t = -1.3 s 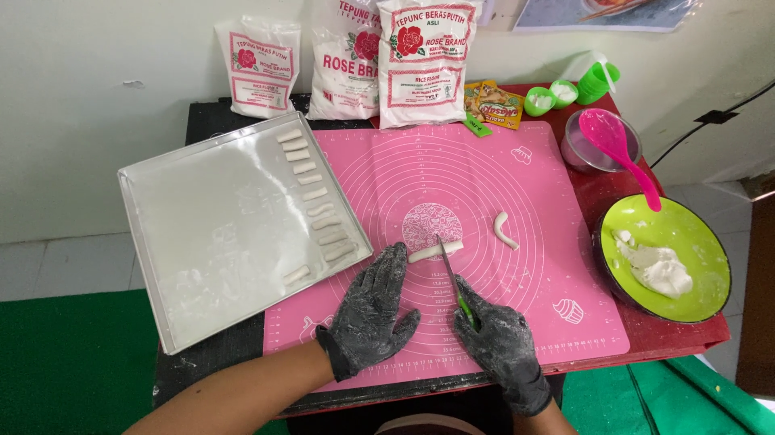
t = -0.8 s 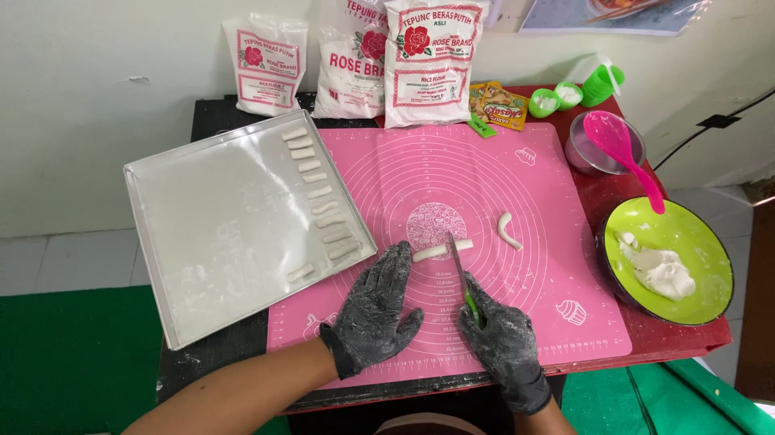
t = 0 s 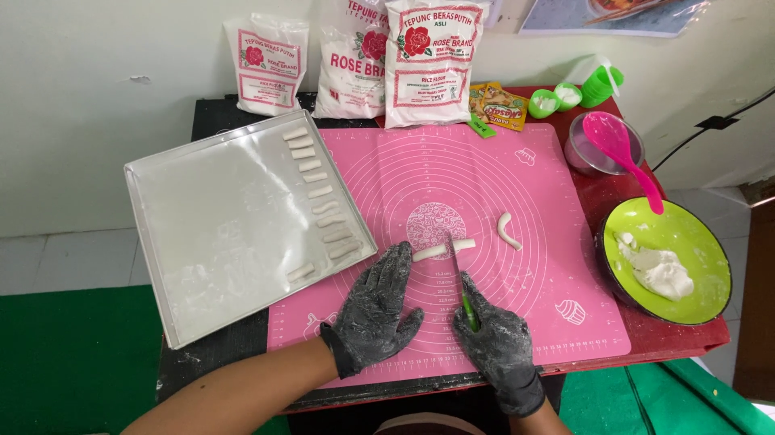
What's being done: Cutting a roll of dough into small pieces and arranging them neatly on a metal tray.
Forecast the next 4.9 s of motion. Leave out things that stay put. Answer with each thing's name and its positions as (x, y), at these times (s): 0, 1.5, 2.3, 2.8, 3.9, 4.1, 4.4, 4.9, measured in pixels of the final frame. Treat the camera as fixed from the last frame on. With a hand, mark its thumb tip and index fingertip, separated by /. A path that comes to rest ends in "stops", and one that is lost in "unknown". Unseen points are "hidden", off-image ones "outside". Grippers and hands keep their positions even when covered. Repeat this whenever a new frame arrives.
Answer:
knife with green handle: (463, 288) (442, 300) (440, 299) (438, 301) (549, 280) (543, 283) (529, 284) (563, 276)
tiny white dough scrap: (417, 256) (417, 256) (417, 256) hidden (535, 230) (530, 234) (520, 238) (523, 239)
left hand: (419, 307)/(407, 258) (420, 308)/(408, 260) (419, 308)/(408, 258) (418, 307)/(407, 257) (426, 327)/(417, 266) stops
right hand: (459, 313)/(467, 275) (444, 325)/(444, 289) (441, 324)/(443, 288) (442, 324)/(438, 288) (547, 302)/(557, 267) (538, 303)/(548, 269) (529, 306)/(533, 270) (554, 295)/(573, 265)

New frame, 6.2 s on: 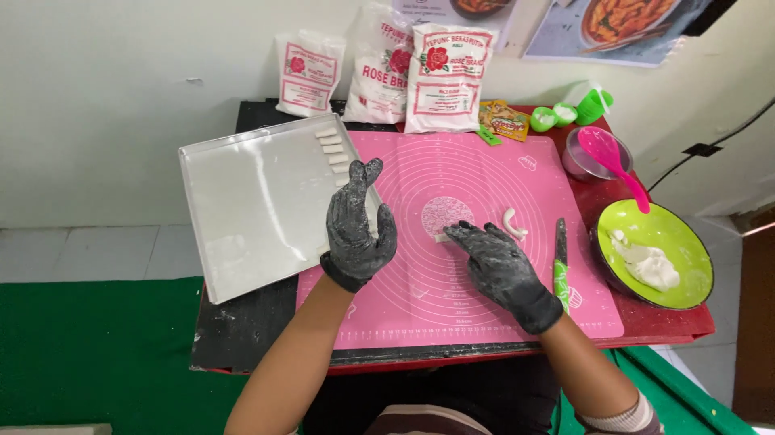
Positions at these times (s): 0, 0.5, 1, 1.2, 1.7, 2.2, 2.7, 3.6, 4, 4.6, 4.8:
short white dough stick: (444, 237) (449, 247) (455, 258) stops
left hand: (384, 206)/(363, 168) (372, 202)/(350, 165) (417, 229)/(424, 177) (441, 284)/(445, 231) (443, 296)/(441, 242) (451, 303)/(437, 250) (449, 300)/(437, 249) (441, 297)/(434, 244) (444, 291)/(437, 240) (437, 264)/(427, 212) (426, 244)/(409, 189)
right hand: (466, 261)/(448, 233) (460, 268)/(436, 237) (473, 279)/(469, 240) (460, 286)/(470, 246) (461, 281)/(464, 243) (453, 297)/(471, 257) (449, 296)/(471, 255) (454, 282)/(471, 241) (454, 282)/(465, 242) (446, 274)/(448, 236) (437, 282)/(442, 246)

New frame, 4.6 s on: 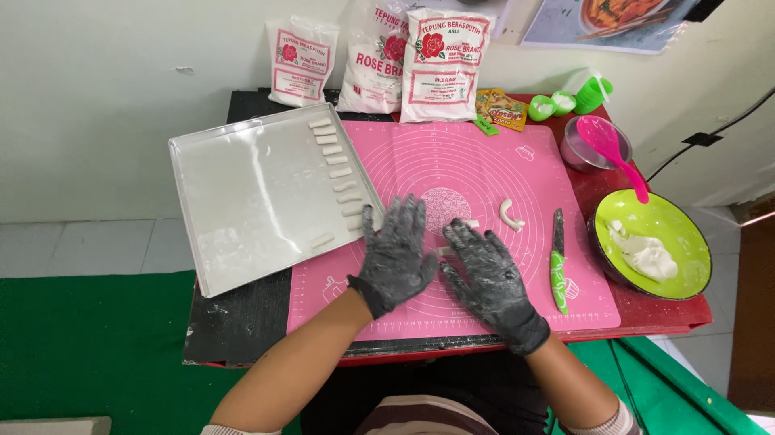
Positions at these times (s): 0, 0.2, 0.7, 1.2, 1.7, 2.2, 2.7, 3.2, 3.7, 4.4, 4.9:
short white dough stick: (448, 251) (448, 251) (448, 251) (449, 264) (450, 268) (450, 272) (450, 272) (450, 272) (451, 273) (450, 272) (450, 259)
left hand: (432, 257)/(421, 205) (420, 238)/(403, 181) (425, 228)/(409, 180) (379, 186)/(341, 152) (270, 165)/(224, 152) (279, 173)/(233, 156) (292, 163)/(243, 150) (294, 167)/(240, 151) (300, 167)/(245, 150) stops
right hand: (441, 267)/(443, 229) (432, 276)/(437, 240) (470, 299)/(475, 260) (438, 305)/(444, 263) (423, 270)/(433, 226) (482, 298)/(480, 264) (452, 290)/(446, 262) (462, 286)/(457, 257) (463, 281)/(457, 263) (452, 284)/(451, 258) (455, 262)/(460, 238)

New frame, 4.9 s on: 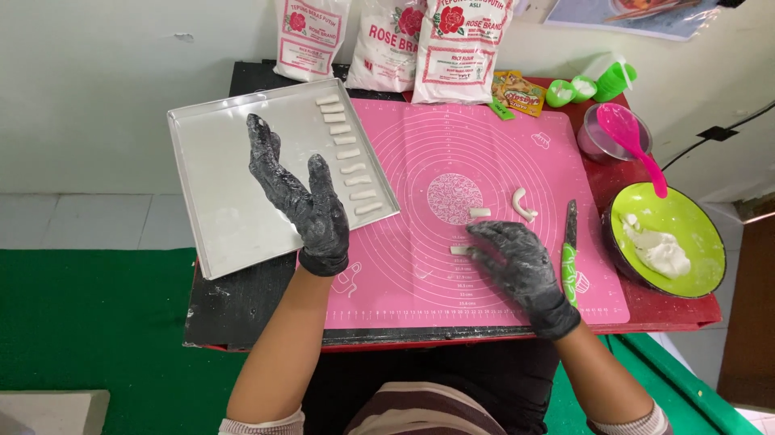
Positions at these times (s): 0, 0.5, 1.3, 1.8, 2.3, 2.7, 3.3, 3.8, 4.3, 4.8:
short white dough stick: (461, 250) (458, 242) (334, 199) (322, 200) (315, 206) (317, 211) stops
left hand: (313, 147)/(256, 129) (304, 148)/(251, 129) (195, 157)/(152, 159) (197, 148)/(150, 152) (200, 150)/(154, 152) (209, 152)/(185, 144) (199, 153)/(145, 162) stops
right hand: (465, 252)/(471, 229) (459, 247)/(456, 236) (338, 187)/(331, 185) (326, 192)/(316, 190) (317, 204)/(309, 202) (322, 211)/(318, 211) (333, 216)/(318, 211) (339, 213)/(311, 204) (358, 210)/(330, 203) (369, 196)/(340, 181)

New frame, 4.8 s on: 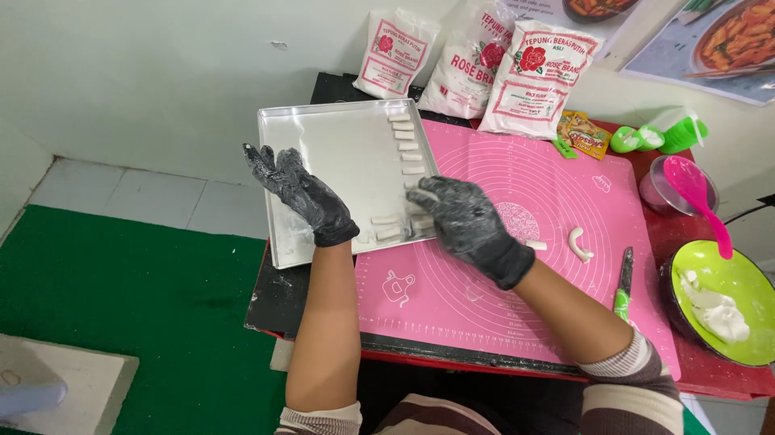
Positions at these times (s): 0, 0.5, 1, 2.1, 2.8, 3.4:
left hand: (291, 149)/(246, 148) (344, 140)/(318, 136) (387, 156)/(350, 148) (387, 157)/(349, 148) (386, 155)/(345, 147) (333, 132)/(281, 125)
right hand: (434, 211)/(409, 194) (506, 218)/(501, 179) (532, 213)/(518, 182) (535, 216)/(515, 185) (543, 209)/(517, 183) (571, 213)/(564, 195)

